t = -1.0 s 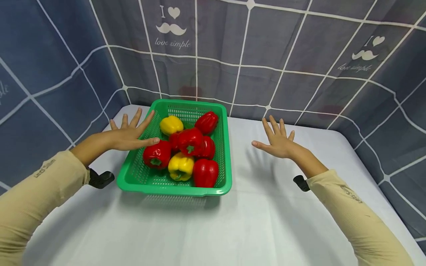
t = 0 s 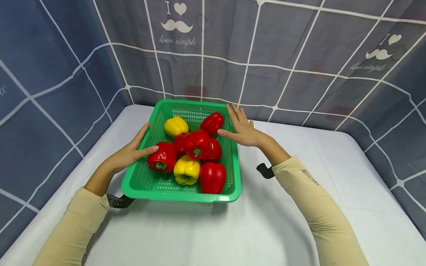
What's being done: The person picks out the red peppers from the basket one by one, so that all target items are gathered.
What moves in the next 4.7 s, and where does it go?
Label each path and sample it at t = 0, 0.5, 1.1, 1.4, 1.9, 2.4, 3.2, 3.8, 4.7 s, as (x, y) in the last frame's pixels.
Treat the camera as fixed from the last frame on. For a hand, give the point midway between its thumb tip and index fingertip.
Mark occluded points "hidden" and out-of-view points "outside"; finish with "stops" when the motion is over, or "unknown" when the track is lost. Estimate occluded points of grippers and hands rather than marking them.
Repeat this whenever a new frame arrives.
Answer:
red bell pepper: (198, 144) (198, 144) (198, 144) (198, 144) (198, 144) (197, 144) (198, 144) (199, 140) (214, 128)
right hand: (221, 116) (206, 117) (201, 124) (198, 129) (197, 137) (196, 138) (197, 139) (199, 137) (215, 126)

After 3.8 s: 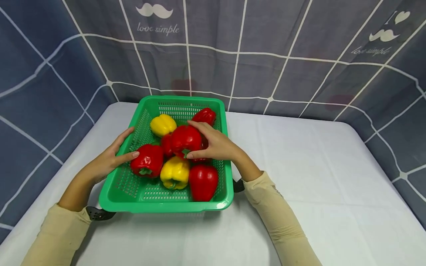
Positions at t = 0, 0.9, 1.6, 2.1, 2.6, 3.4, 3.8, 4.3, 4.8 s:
red bell pepper: (186, 141) (200, 127) (228, 115) (240, 115) (245, 117) (240, 127) (239, 130) (238, 134) (239, 135)
right hand: (185, 138) (201, 125) (230, 113) (242, 112) (245, 115) (240, 123) (239, 128) (239, 133) (239, 134)

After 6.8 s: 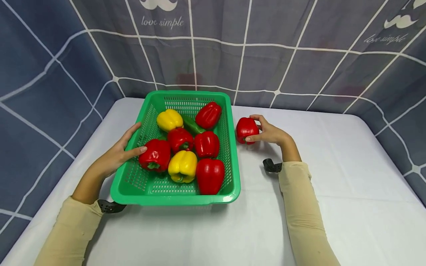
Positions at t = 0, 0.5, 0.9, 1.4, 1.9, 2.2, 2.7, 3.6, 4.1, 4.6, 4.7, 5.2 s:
right hand: (248, 128) (248, 123) (250, 116) (233, 107) (208, 106) (204, 110) stops

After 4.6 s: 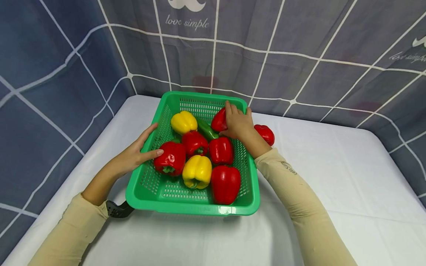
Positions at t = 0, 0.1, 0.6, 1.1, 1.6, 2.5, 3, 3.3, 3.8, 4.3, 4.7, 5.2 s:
red bell pepper: (222, 120) (222, 121) (222, 120) (222, 118) (220, 115) (221, 112) (223, 110) (227, 109) (251, 108) (273, 115) (285, 119) (290, 126)
right hand: (222, 117) (222, 117) (221, 117) (222, 115) (219, 112) (221, 110) (223, 109) (229, 108) (255, 106) (278, 112) (292, 116) (296, 121)

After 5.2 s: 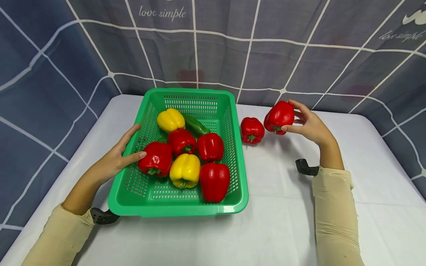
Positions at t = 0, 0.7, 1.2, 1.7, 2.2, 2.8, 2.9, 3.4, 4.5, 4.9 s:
red bell pepper: (279, 117) (279, 123) (278, 127) stops
right hand: (285, 112) (283, 119) (281, 121) stops

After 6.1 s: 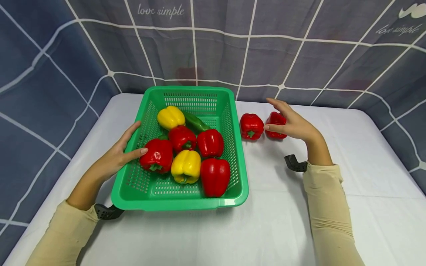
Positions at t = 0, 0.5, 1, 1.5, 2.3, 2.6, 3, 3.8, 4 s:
right hand: (265, 112) (237, 118) (209, 130) (203, 139) (206, 141) (206, 141) (206, 141) (205, 138) (207, 136)

